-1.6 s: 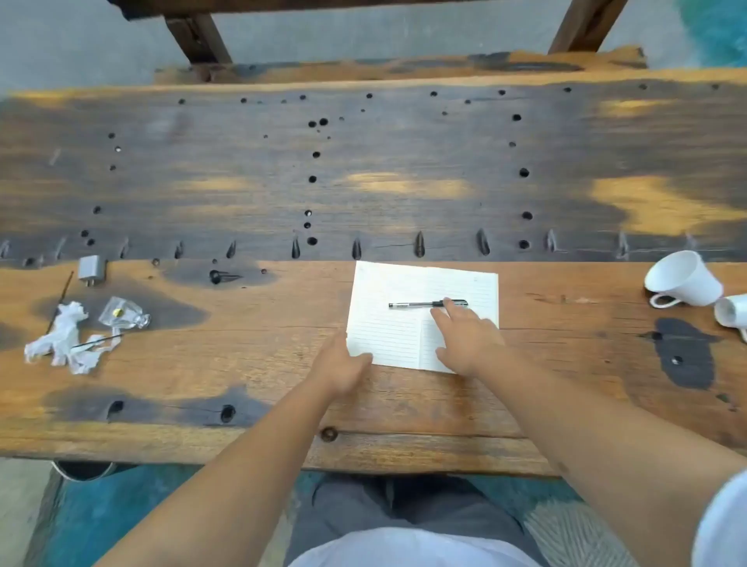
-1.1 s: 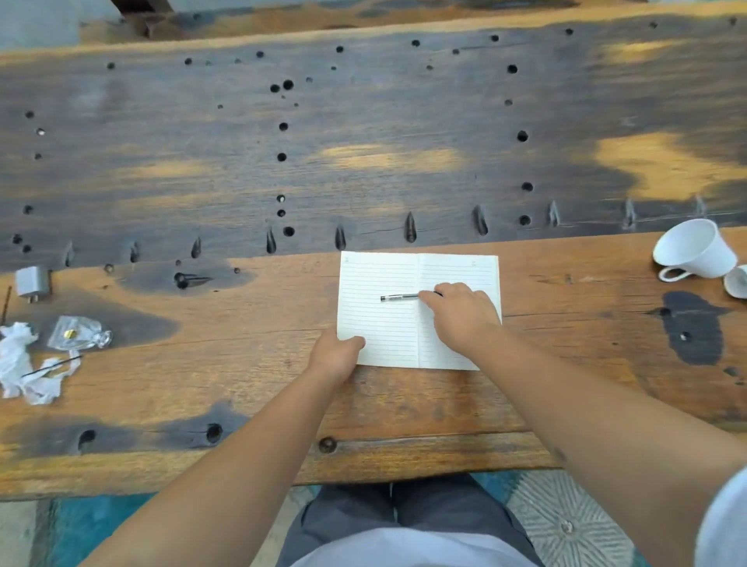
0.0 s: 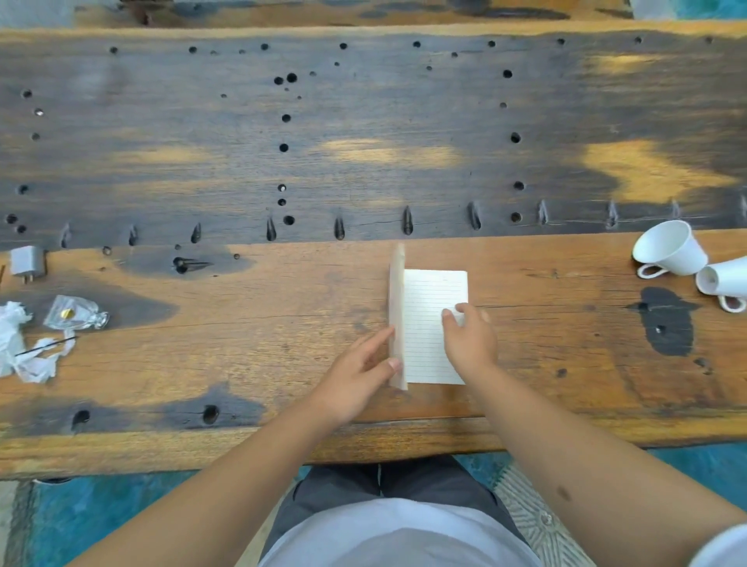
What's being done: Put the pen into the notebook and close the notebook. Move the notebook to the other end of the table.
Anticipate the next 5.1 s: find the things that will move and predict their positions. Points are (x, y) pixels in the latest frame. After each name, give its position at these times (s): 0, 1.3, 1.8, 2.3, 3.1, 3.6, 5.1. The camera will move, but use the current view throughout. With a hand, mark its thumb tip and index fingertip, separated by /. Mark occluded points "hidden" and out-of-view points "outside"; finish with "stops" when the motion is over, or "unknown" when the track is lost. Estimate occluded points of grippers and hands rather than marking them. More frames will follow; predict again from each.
blue and white notebook: (423, 326) (394, 362) (423, 386) (584, 514) outside outside outside
left hand: (398, 356)/(395, 323) (375, 388)/(374, 373) (397, 400)/(404, 383) (578, 523)/(585, 510) outside outside outside
right hand: (446, 311)/(451, 311) (428, 369)/(429, 359) (454, 416)/(458, 406) outside outside outside outside

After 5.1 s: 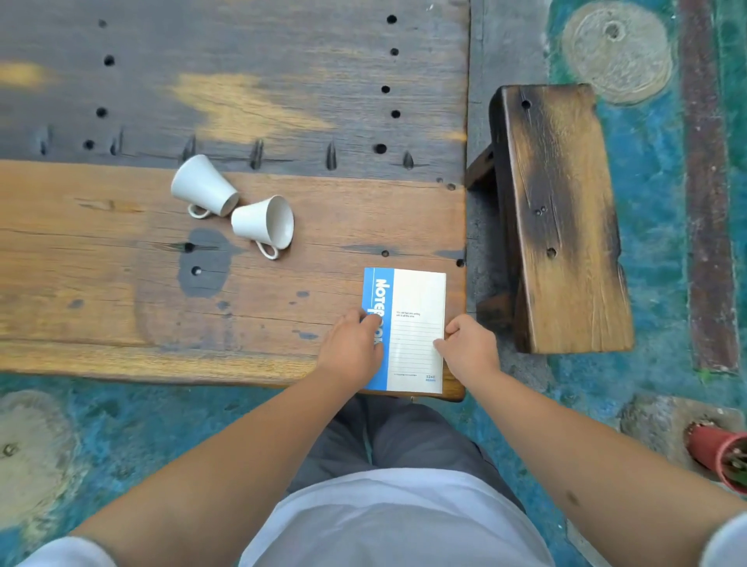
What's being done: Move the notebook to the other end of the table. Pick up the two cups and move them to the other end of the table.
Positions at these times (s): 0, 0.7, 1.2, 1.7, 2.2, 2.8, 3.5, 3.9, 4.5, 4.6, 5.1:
white cup: (204, 186) (204, 186) (208, 187) (219, 196) (206, 205) (212, 201) (168, 240) (90, 311) outside outside outside
white cup: (264, 222) (264, 222) (260, 220) (258, 211) (257, 200) (259, 197) (227, 228) (147, 270) outside outside outside
left hand: (376, 338)/(375, 318) (231, 289)/(209, 258) (199, 194)/(195, 137) (191, 211)/(213, 160) (210, 235)/(207, 166) (217, 218)/(198, 169) (180, 258)/(147, 214) (108, 325)/(53, 293) outside outside outside
right hand: (441, 341)/(446, 337) (329, 294)/(351, 272) (268, 254)/(297, 193) (252, 239)/(286, 187) (241, 235)/(274, 167) (238, 213)/(279, 178) (207, 251)/(241, 204) (132, 300)/(153, 238) outside outside outside

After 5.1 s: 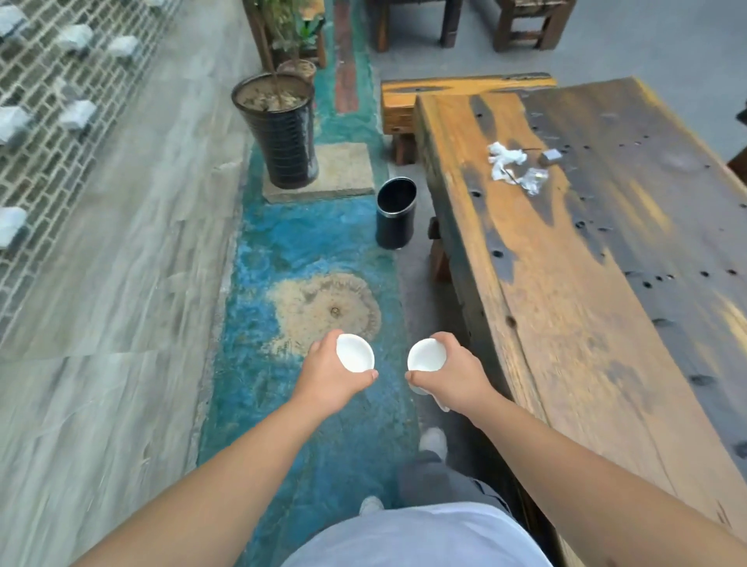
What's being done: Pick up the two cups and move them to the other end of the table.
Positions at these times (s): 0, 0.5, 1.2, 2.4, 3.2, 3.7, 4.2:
white cup: (354, 353) (354, 234) (352, 125) (461, 100) (466, 113) (468, 113) (469, 87)
white cup: (426, 358) (409, 233) (394, 137) (472, 121) (474, 123) (474, 125) (476, 102)
left hand: (376, 370)/(345, 333) (374, 225)/(345, 209) (358, 112)/(346, 99) (460, 83)/(470, 78) (466, 94)/(476, 89) (469, 93)/(479, 88) (472, 60)/(491, 56)
right hand: (405, 374)/(429, 339) (393, 229)/(410, 210) (374, 119)/(395, 115) (464, 89)/(484, 106) (470, 92)/(487, 108) (476, 96)/(491, 109) (475, 71)/(500, 86)

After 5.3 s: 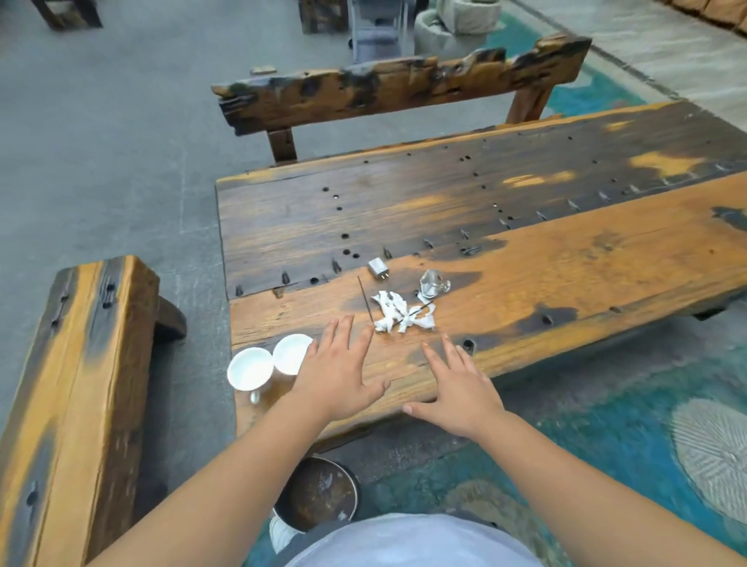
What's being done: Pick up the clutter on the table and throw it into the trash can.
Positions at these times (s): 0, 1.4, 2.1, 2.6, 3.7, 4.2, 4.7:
crumpled tissue with thin black sticks: (400, 313) (400, 313) (409, 314) (404, 310) (386, 296) (413, 369) (391, 560)
gray charger plug: (378, 268) (378, 268) (378, 268) (378, 268) (393, 279) (409, 343) (372, 533)
small clear glass bottle: (433, 284) (433, 284) (433, 284) (426, 285) (422, 276) (432, 305) (389, 470)
left hand: (388, 379)/(369, 320) (406, 319)/(382, 289) (407, 319)/(404, 319) (393, 311)/(391, 312) (390, 279)/(392, 273) (408, 346)/(407, 332) (372, 537)/(363, 513)
right hand: (403, 405)/(424, 340) (445, 325)/(448, 288) (429, 302)/(419, 270) (431, 297)/(420, 278) (414, 289)/(415, 266) (424, 321)/(414, 291) (383, 490)/(365, 459)

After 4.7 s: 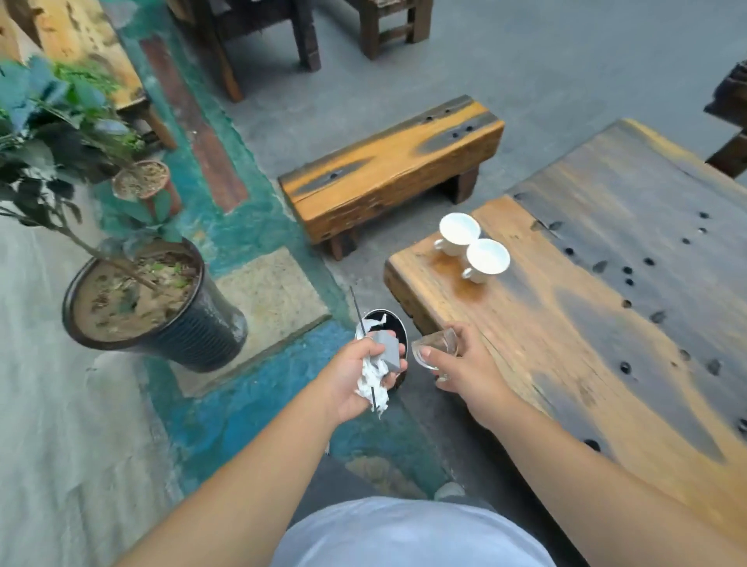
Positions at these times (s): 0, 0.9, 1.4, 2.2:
crumpled tissue with thin black sticks: (372, 374) (362, 351) (377, 359) (370, 343)
gray charger plug: (386, 350) (366, 341) (374, 343) (385, 345)
small clear glass bottle: (435, 348) (380, 349) hidden hidden
left hand: (383, 351)/(396, 339) (367, 345)/(369, 342) (379, 352)/(377, 353) (372, 341)/(380, 349)
right hand: (419, 348)/(435, 329) (377, 350)/(382, 357) (380, 350)/(380, 354) (379, 360)/(376, 364)

